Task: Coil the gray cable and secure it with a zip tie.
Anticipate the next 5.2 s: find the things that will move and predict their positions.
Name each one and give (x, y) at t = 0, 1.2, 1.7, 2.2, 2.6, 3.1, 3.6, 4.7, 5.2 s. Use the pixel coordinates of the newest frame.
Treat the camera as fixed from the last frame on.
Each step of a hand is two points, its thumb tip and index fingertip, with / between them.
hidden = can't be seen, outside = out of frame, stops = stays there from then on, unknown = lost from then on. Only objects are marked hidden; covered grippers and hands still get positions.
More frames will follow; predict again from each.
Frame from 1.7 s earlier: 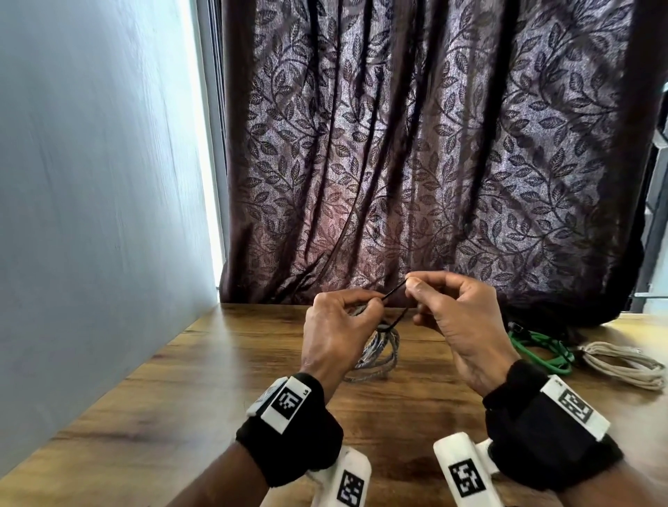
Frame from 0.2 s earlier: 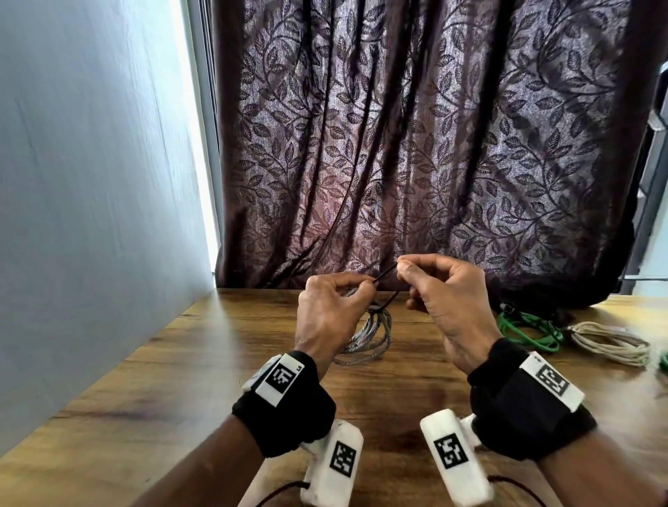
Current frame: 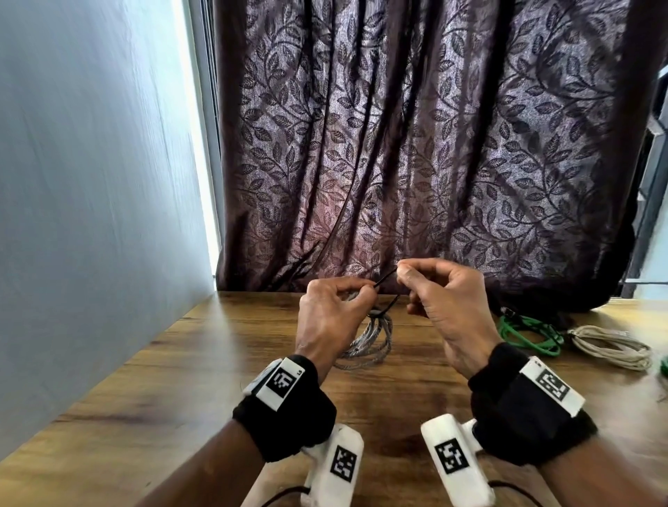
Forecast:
coiled gray cable: (364, 338) (362, 335) (363, 337) (368, 338) (373, 346) (376, 347) (378, 347) (365, 339) (357, 321)
black zip tie: (383, 308) (381, 307) (382, 309) (385, 307) (385, 303) (382, 299) (379, 305) (391, 299) (388, 271)
left hand: (372, 285)/(375, 282) (367, 283)/(372, 281) (370, 286)/(373, 282) (376, 290)/(381, 287) (377, 285)/(383, 296) (378, 282)/(379, 303) (381, 286)/(385, 301) (368, 281)/(377, 287) (343, 281)/(342, 291)
right hand: (402, 266)/(402, 265) (401, 267)/(401, 266) (403, 267)/(403, 265) (391, 281)/(389, 281) (386, 282)/(389, 280) (385, 281)/(382, 283) (390, 283)/(388, 284) (410, 271)/(409, 265) (402, 274)/(391, 266)

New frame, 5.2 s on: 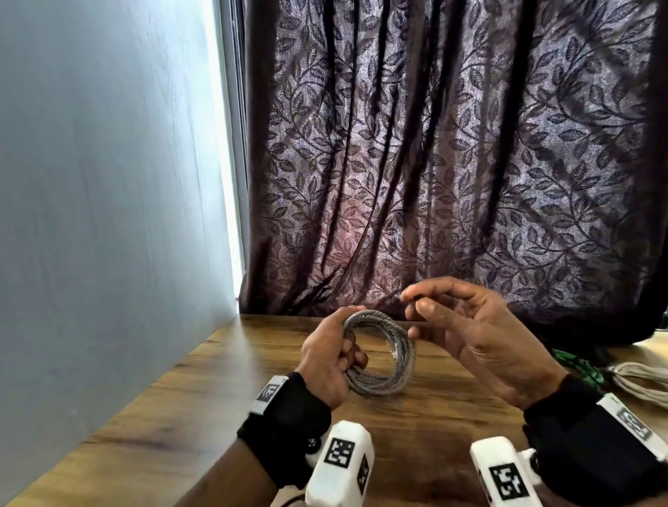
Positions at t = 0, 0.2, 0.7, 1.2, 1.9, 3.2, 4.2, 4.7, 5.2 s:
coiled gray cable: (378, 352) (375, 350) (365, 338) (372, 342) (366, 328) (395, 371) (382, 404) (395, 365) (383, 357)
black zip tie: (410, 303) (395, 314) (372, 338) (383, 336) (354, 353) (419, 315) (413, 364) (426, 346) (407, 322)
left hand: (363, 310)/(363, 321) (358, 308)/(359, 319) (345, 301)/(345, 315) (356, 298)/(358, 303) (346, 294)/(359, 306) (381, 313)/(406, 314) (405, 332)/(398, 360) (394, 302)/(415, 305) (385, 298)/(396, 305)
right hand: (424, 308)/(412, 298) (414, 316)/(400, 308) (406, 346)/(392, 342) (417, 323)/(405, 318) (372, 368)/(364, 366) (446, 286)/(431, 271) (408, 331)/(399, 328) (425, 311)/(421, 314) (432, 283)/(432, 270)

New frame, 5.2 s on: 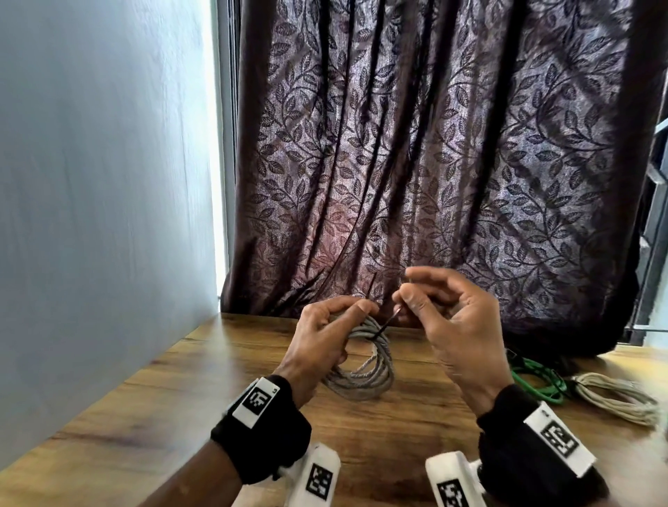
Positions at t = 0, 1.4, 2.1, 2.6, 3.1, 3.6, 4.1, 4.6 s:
coiled gray cable: (359, 360) (345, 349) (351, 358) (359, 376) (367, 379) (374, 383) (368, 372) (366, 363)
black zip tie: (383, 326) (376, 331) (377, 339) (376, 334) (373, 334) (382, 331) (382, 335) (376, 331)
left hand: (364, 302)/(374, 310) (359, 299)/(368, 284) (369, 312)/(379, 301) (375, 308)/(376, 322) (377, 308)/(384, 320) (382, 313)/(387, 325) (374, 309)/(380, 317) (375, 305)/(378, 312)
right hand: (408, 289)/(409, 276) (403, 301)/(400, 296) (391, 313)/(388, 306) (385, 319)/(377, 310) (388, 311)/(384, 309) (399, 302)/(396, 300) (395, 312)/(390, 308) (387, 317)/(385, 306)

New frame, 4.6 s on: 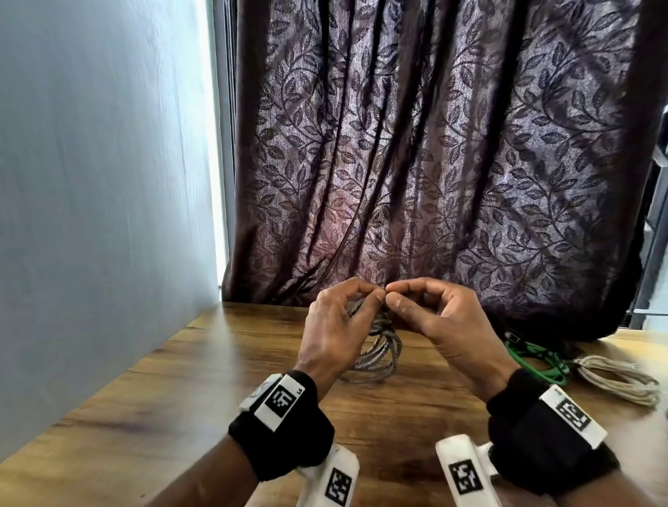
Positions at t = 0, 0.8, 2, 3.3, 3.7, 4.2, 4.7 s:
coiled gray cable: (373, 347) (364, 343) (379, 349) (375, 354) (355, 320) (365, 337) (384, 369)
black zip tie: (382, 316) (379, 296) (397, 321) (396, 312) (364, 307) (384, 341) (403, 306)
left hand: (381, 290)/(384, 297) (348, 284)/(357, 293) (378, 287)/(382, 297) (389, 291)/(397, 303) (338, 266)/(357, 268) (360, 275)/(376, 280) (398, 295)/(410, 307)
right hand: (393, 301)/(391, 291) (417, 284)/(410, 269) (398, 297)/(400, 256) (408, 280)/(402, 268) (387, 332)/(380, 326) (403, 366)/(398, 357) (421, 268)/(413, 255)

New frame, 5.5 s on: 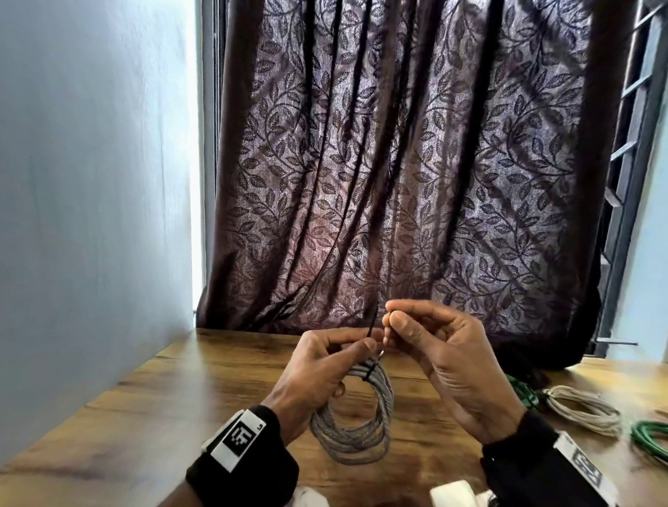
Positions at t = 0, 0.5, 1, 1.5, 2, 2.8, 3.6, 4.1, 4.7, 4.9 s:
coiled gray cable: (353, 411) (338, 408) (337, 408) (333, 414) stops
black zip tie: (374, 358) (371, 363) (370, 370) (369, 380) (369, 383) stops
left hand: (369, 337)/(378, 336) (359, 339)/(366, 326) (362, 342)/(372, 328) (362, 351)/(377, 338) (369, 350)/(377, 343) (368, 347)/(375, 345) (367, 348)/(371, 345) (368, 348)/(373, 347) (372, 349)/(376, 346) (371, 348)/(376, 351)
right hand: (401, 324)/(391, 306) (390, 327)/(384, 315) (388, 328)/(383, 315) (387, 333)/(379, 329) (384, 347)/(375, 331) (384, 343)/(379, 334) (383, 343)/(377, 335) stops

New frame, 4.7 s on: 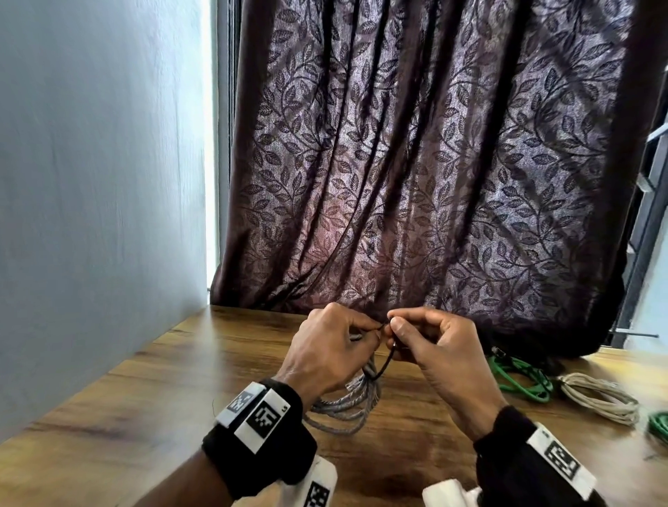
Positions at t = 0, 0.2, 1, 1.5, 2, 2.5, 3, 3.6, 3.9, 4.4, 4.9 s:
coiled gray cable: (344, 394) (344, 393) (343, 392) (343, 393) (341, 394) (344, 393) (359, 401) (374, 404) (380, 401) (362, 401) (354, 405)
black zip tie: (386, 362) (387, 362) (385, 361) (382, 362) (384, 366) (376, 355) (384, 340) (398, 334) (404, 326) (384, 342) (386, 348)
left hand: (387, 327)/(391, 325) (386, 326)/(391, 330) (376, 326)/(386, 325) (378, 326)/(389, 327) (379, 330)/(387, 328) (382, 317)/(381, 331) (387, 319)/(393, 341) (398, 319)/(401, 341) (399, 319)/(405, 341) (381, 325)/(386, 347) (383, 326)/(377, 338)
right hand: (396, 321)/(391, 316) (395, 323)/(390, 317) (390, 329)/(384, 323) (392, 325)/(387, 319) (387, 330)/(384, 325) (391, 331)/(388, 329) (398, 318)/(397, 320) (415, 308)/(412, 311) (427, 300)/(423, 303) (391, 329)/(388, 326) (390, 342)/(390, 338)

